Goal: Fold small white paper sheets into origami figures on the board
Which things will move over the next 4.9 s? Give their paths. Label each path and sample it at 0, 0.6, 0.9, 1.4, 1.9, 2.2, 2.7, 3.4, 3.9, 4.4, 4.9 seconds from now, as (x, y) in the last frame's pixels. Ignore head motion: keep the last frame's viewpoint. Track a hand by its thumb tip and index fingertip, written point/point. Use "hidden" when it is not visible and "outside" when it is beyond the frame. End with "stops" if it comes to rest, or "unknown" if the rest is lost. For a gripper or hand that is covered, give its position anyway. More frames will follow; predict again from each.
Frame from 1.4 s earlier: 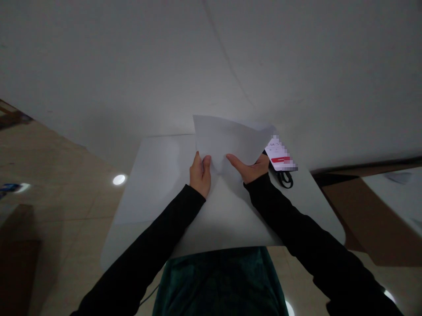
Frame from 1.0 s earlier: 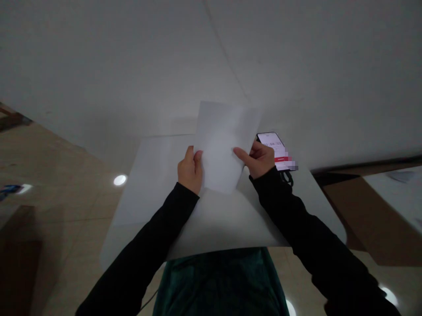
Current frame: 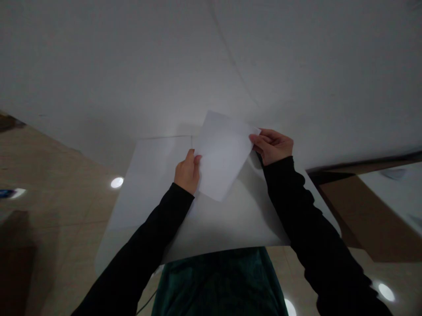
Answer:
folded white paper sheet: (224, 155) (217, 149) (214, 148) (211, 146) (206, 144) (204, 143) (199, 141) (190, 132) (201, 144) (219, 183) (213, 199)
left hand: (199, 157)/(196, 152) (194, 153)/(191, 150) (191, 153)/(189, 149) (187, 151)/(187, 150) (182, 150)/(181, 148) (180, 149)/(179, 147) (176, 148)/(176, 146) (171, 146)/(172, 147) (158, 143)/(135, 126) (215, 159)/(214, 153) (214, 173)/(213, 177)
right hand: (250, 137)/(254, 132) (237, 141)/(238, 144) (233, 144)/(235, 153) (223, 154)/(222, 157) (220, 158)/(220, 163) (216, 162)/(217, 169) (211, 168)/(212, 176) (213, 165)/(214, 169) (232, 155)/(229, 149) (241, 159)/(238, 161) (217, 172)/(213, 173)

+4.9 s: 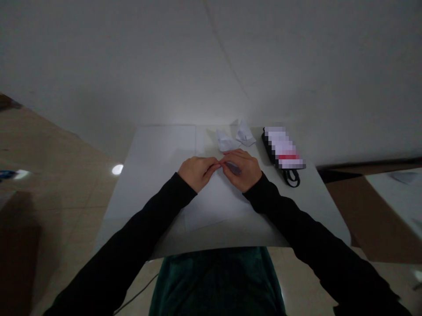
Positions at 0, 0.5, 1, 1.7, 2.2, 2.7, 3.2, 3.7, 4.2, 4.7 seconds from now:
folded white paper sheet: (218, 193) (213, 182) (216, 191) (217, 195) (220, 196) (226, 186) (222, 181) (223, 188) (209, 148) (209, 145)
left hand: (221, 166)/(218, 170) (205, 157)/(207, 160) (217, 163)/(217, 164) (217, 167)/(216, 170) (213, 169)/(210, 170) (192, 167)/(189, 168) (220, 157)/(219, 153) (221, 160)/(224, 164) (176, 134)/(178, 136) (178, 135)/(180, 137)
right hand: (223, 165)/(219, 166) (249, 151)/(249, 150) (225, 161)/(220, 159) (227, 163)/(222, 169) (232, 160)/(227, 165) (243, 152)/(240, 157) (238, 152)/(239, 155) (232, 160)/(231, 163) (260, 138)/(257, 137) (239, 155)/(234, 152)

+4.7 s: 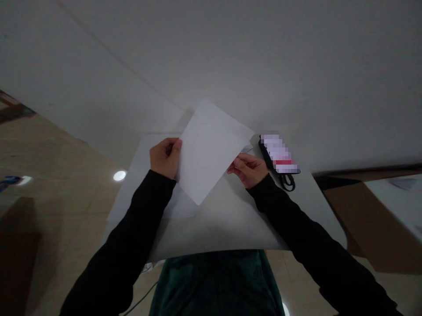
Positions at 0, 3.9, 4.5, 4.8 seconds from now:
folded white paper sheet: (209, 151) (219, 151) (213, 169) (218, 198)
left hand: (181, 142)/(182, 143) (200, 151)/(193, 154) (171, 131)/(162, 111) (229, 174)/(227, 165)
right hand: (235, 160)/(232, 158) (240, 146)/(223, 156) (232, 174)/(230, 159) (225, 192)/(220, 186)

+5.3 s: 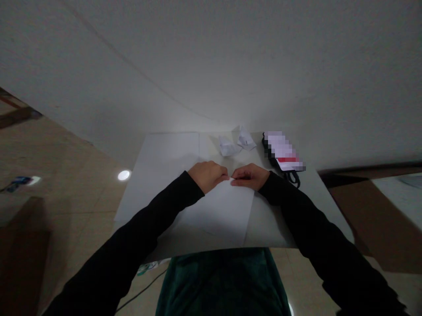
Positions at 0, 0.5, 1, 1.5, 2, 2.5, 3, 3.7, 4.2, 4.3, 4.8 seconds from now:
folded white paper sheet: (219, 211) (221, 201) (221, 201) (221, 199) (213, 189) (215, 198) (213, 200) (218, 180) (218, 193) stops
left hand: (229, 177)/(226, 180) (207, 173)/(201, 179) (223, 172)/(217, 175) (220, 172)/(221, 172) (206, 166)/(205, 166) (217, 172)/(217, 171) (212, 170)/(211, 170) (181, 154)/(179, 154) (220, 169)/(219, 169) (220, 169)/(220, 170) (218, 169)/(217, 170)
right hand: (232, 185)/(235, 185) (241, 171)/(244, 172) (236, 170)/(237, 172) (226, 170)/(226, 172) (243, 158)/(239, 156) (221, 168)/(221, 171) (222, 167)/(221, 171) (240, 159)/(239, 160) (228, 165)/(226, 166) (226, 166)/(225, 168) (225, 167)/(225, 170)

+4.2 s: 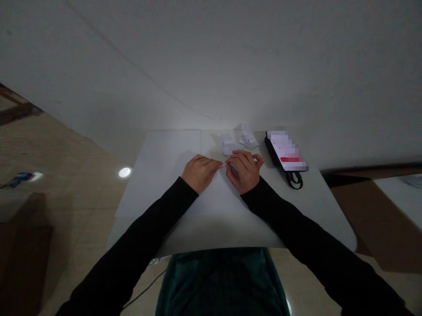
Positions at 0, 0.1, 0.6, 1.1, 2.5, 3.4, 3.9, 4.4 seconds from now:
folded white paper sheet: (220, 191) (220, 192) (220, 193) (219, 192) (225, 156) (216, 183) (218, 175) (221, 161)
left hand: (221, 167)/(221, 168) (222, 168)/(222, 168) (219, 167)/(218, 168) (212, 167)/(212, 166) (201, 156)/(193, 159) (210, 157)/(211, 140) (190, 143)/(187, 129) (200, 161)/(203, 149)
right hand: (230, 164)/(228, 165) (228, 165)/(227, 167) (227, 165)/(227, 168) (229, 164)/(228, 166) (257, 147)/(257, 147) (238, 157)/(237, 158) (243, 154)/(242, 156) (244, 153)/(243, 154)

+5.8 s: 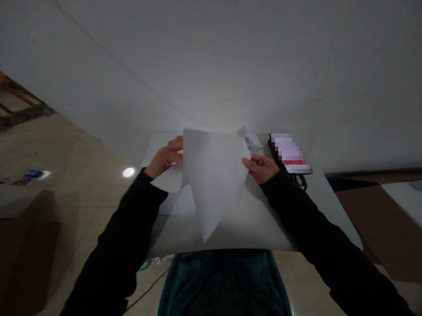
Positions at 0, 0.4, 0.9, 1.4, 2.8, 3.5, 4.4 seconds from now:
folded white paper sheet: (212, 174) (211, 200) (220, 200) (224, 200) (221, 206) (224, 206) (222, 202)
right hand: (241, 161)/(239, 160) (240, 181)/(241, 179) (239, 168)/(239, 167) (227, 159)/(229, 162) (226, 164)/(229, 166) (234, 165)/(239, 167) (240, 162)/(244, 166)

